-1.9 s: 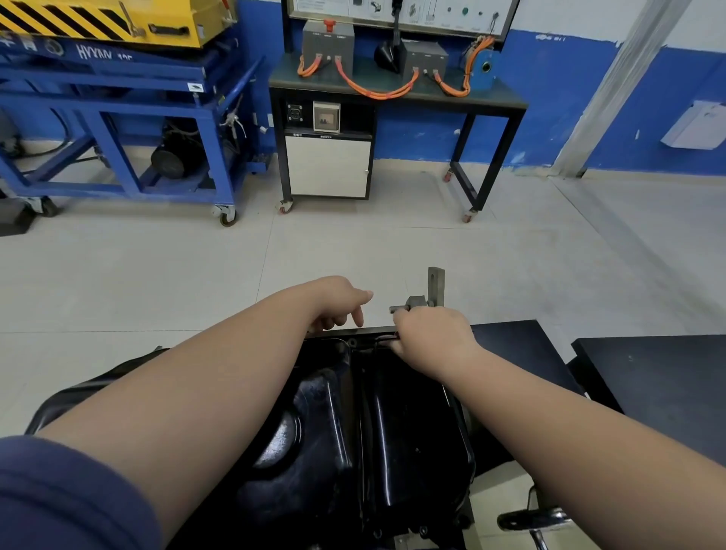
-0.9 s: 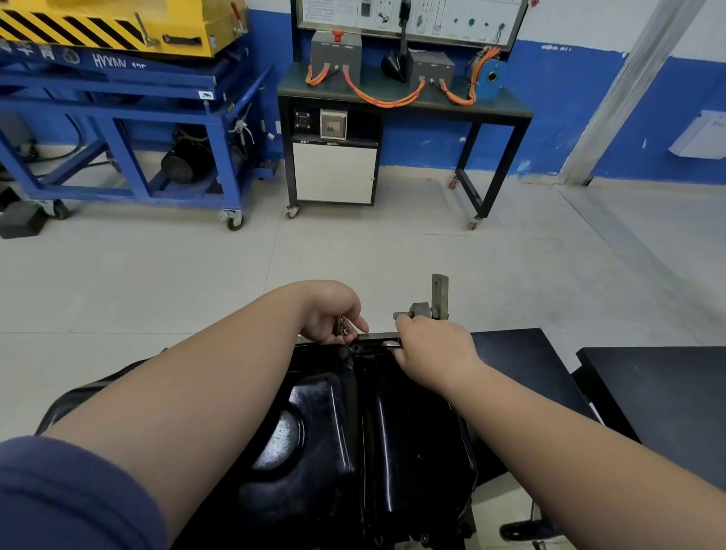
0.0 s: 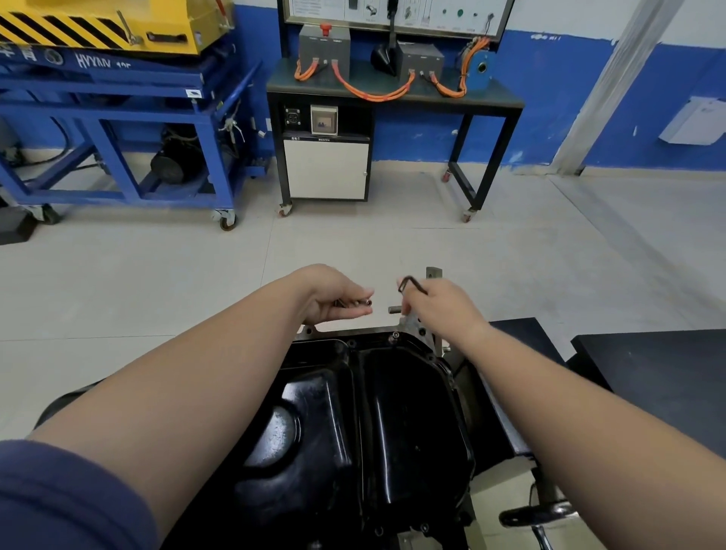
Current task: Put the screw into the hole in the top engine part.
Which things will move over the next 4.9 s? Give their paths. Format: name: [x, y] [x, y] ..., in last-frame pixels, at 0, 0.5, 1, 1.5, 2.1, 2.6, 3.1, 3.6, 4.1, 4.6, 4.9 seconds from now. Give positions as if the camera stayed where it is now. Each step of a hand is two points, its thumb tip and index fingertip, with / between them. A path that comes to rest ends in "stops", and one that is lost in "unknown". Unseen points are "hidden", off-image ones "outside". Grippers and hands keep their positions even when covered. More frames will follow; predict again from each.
black L-shaped hex wrench: [417, 286] [386, 278] [454, 336] [450, 345] [428, 348] stops
bunch of small metal screws: [353, 303] [351, 293] [344, 300] [335, 300] [334, 301] [334, 303] [333, 303] [332, 304] [333, 309] [335, 317] [336, 318]
silver socket-head screw: [366, 303] [376, 285] [438, 349] [436, 357] hidden hidden hidden hidden hidden hidden hidden
left hand: [372, 297]/[368, 300] [375, 282]/[372, 283] [371, 274]/[362, 298] [359, 275]/[354, 300] [358, 278]/[352, 303] [360, 282]/[351, 305] [358, 284]/[351, 306] [358, 284]/[349, 307] [358, 286]/[352, 313] [349, 312]/[356, 316] [336, 314]/[356, 314]
right hand: [400, 281]/[402, 314] [370, 283]/[389, 300] [442, 343]/[460, 358] [440, 350]/[468, 367] [434, 345]/[444, 354] [439, 347]/[442, 349] [434, 345]/[447, 351] [429, 343]/[444, 355] [435, 345]/[443, 355] [440, 347]/[440, 352] [428, 345]/[441, 352]

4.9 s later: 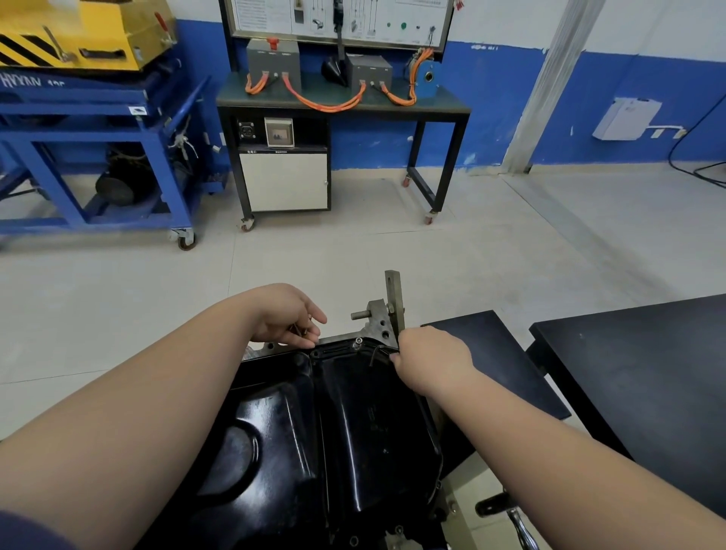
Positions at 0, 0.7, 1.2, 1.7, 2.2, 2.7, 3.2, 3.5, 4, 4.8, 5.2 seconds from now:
black L-shaped hex wrench: [389, 349] [394, 344] [334, 285] [322, 311] [303, 328] [304, 333] [310, 334] [308, 331] [304, 335] stops
bunch of small metal screws: [298, 330] hidden hidden hidden hidden [213, 289] [215, 292] [215, 293] [221, 300] [232, 313] [237, 316]
left hand: [298, 326]/[318, 323] [327, 319]/[318, 323] [329, 333]/[321, 297] [287, 312]/[284, 306] [220, 297]/[231, 276] [221, 280]/[224, 274] [224, 281]/[228, 278] [223, 280]/[229, 279] [227, 286]/[233, 284] [239, 315]/[250, 298] [244, 316]/[254, 299]
right hand: [391, 347]/[405, 353] [388, 339]/[409, 352] [320, 313]/[325, 321] [326, 338]/[326, 338] [335, 328]/[324, 335] [320, 340]/[325, 338] [302, 332]/[327, 341] [307, 344]/[328, 347] [303, 343]/[328, 344] [309, 343]/[328, 351] [297, 345]/[327, 346]

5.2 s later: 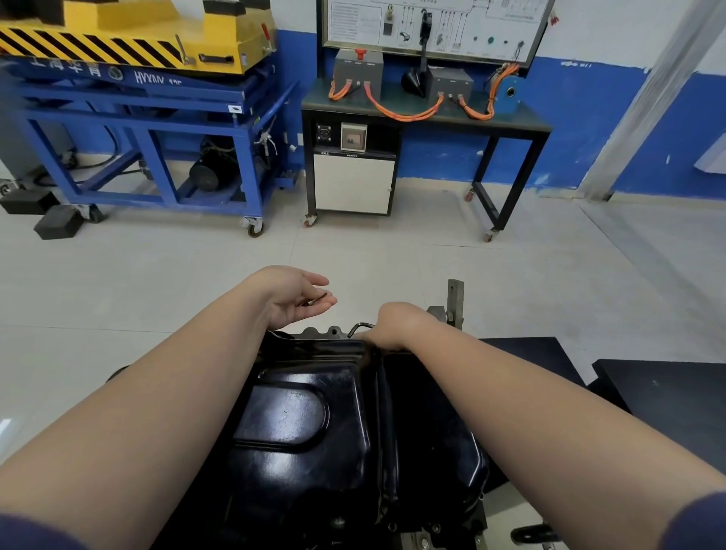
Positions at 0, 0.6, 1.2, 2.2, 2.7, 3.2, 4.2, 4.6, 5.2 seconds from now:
black L-shaped hex wrench: [365, 325] [365, 324] [371, 323] [375, 301] [333, 275] hidden hidden [338, 310] [337, 311]
bunch of small metal screws: [312, 299] [315, 300] [299, 308] hidden hidden hidden hidden hidden hidden
silver socket-head screw: hidden hidden [315, 312] [332, 321] [318, 301] hidden hidden [335, 337] hidden
left hand: [318, 300]/[329, 286] [323, 300]/[332, 289] [316, 307]/[319, 304] [337, 310]/[326, 312] [332, 278]/[318, 291] unknown
right hand: [359, 335]/[387, 341] [359, 336]/[385, 340] [373, 338]/[389, 339] [354, 310]/[379, 325] [310, 296]/[308, 289] unknown

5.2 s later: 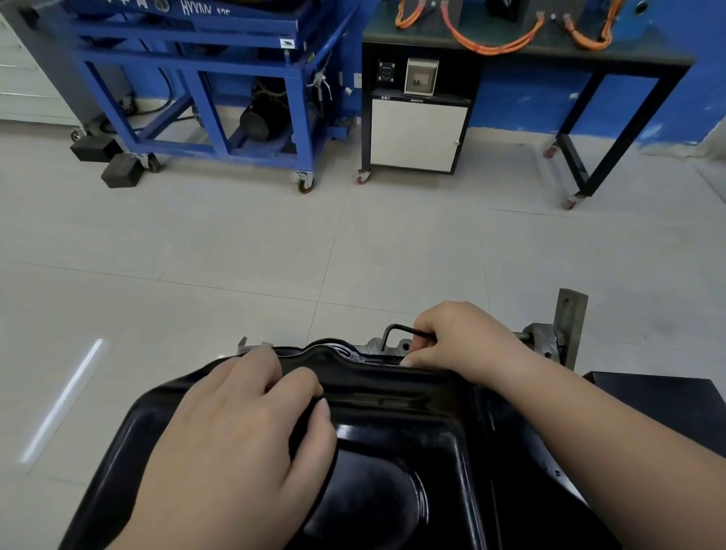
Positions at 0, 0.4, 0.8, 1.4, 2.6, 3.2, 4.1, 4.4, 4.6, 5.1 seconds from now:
black L-shaped hex wrench: [413, 331] [393, 340] [391, 340] [405, 328] [400, 355] [415, 351] stops
left hand: [322, 403]/[312, 411] [314, 395]/[312, 405] [314, 395]/[316, 400] [322, 404]/[319, 402] [271, 349]/[325, 357] [378, 356]/[379, 370] [414, 364]/[383, 366] [416, 369]/[382, 365] stops
right hand: [398, 360]/[417, 355] [385, 345]/[412, 344] [375, 341]/[421, 347] [389, 353]/[408, 354] [391, 368]/[399, 374] [408, 379]/[398, 378] [397, 380]/[406, 375] [406, 373]/[403, 377] [407, 380]/[401, 378] [403, 380]/[396, 372]

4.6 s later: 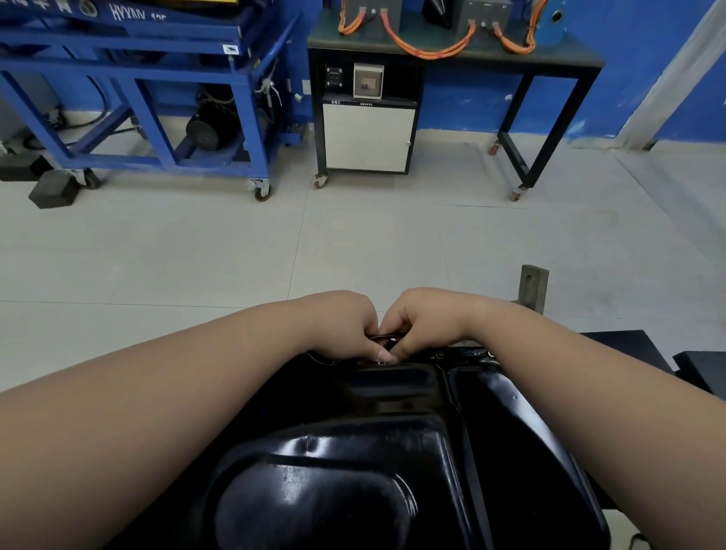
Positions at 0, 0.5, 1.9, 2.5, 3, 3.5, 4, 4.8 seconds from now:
black L-shaped hex wrench: [388, 336] [386, 332] [383, 330] [381, 328] [381, 329] [386, 330] [424, 297] [448, 309]
left hand: [391, 351]/[355, 348] [390, 353]/[359, 349] [389, 354]/[360, 341] [385, 349]/[362, 333] [384, 345]/[363, 330] [386, 352]/[355, 339] [392, 352]/[371, 349] [394, 355]/[382, 350]
right hand: [381, 359]/[376, 357] [378, 360]/[370, 354] [380, 362]/[368, 359] [378, 363]/[371, 357] [377, 362]/[372, 358] [379, 361]/[368, 358] [407, 320]/[404, 318] [432, 323]/[424, 326]

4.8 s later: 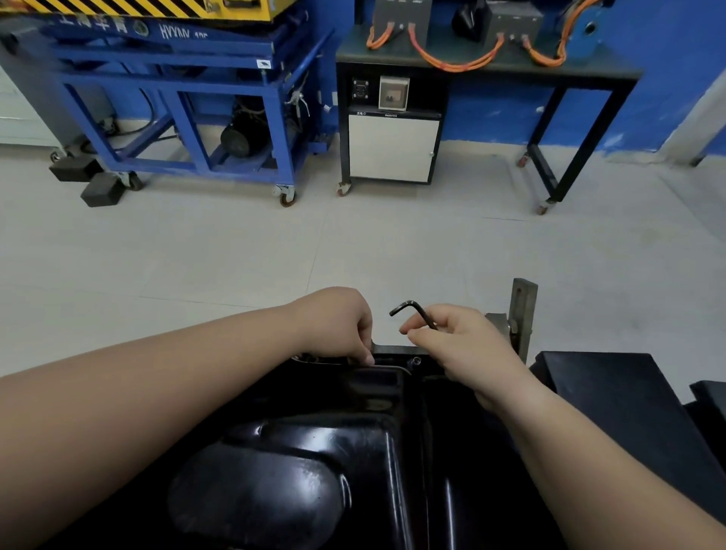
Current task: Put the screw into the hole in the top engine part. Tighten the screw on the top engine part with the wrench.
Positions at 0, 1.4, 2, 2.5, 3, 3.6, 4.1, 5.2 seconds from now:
black L-shaped hex wrench: [427, 318] [330, 290] [312, 328] [321, 329] [330, 292] [322, 309] [315, 310] [317, 316]
silver socket-head screw: hidden [311, 329] hidden hidden [314, 355] [304, 355] stops
left hand: [374, 360]/[360, 353] [312, 342]/[325, 318] [291, 344]/[304, 336] [308, 361]/[320, 355] [316, 365]/[321, 358] [316, 364]/[314, 357] [309, 358]/[321, 352] [314, 360]/[325, 349]
right hand: [411, 331]/[401, 332] [313, 328]/[318, 327] [310, 351]/[321, 349] [303, 358]/[331, 340] [319, 289]/[324, 302] [323, 298]/[319, 308] [308, 310]/[316, 319] [311, 319]/[313, 327]

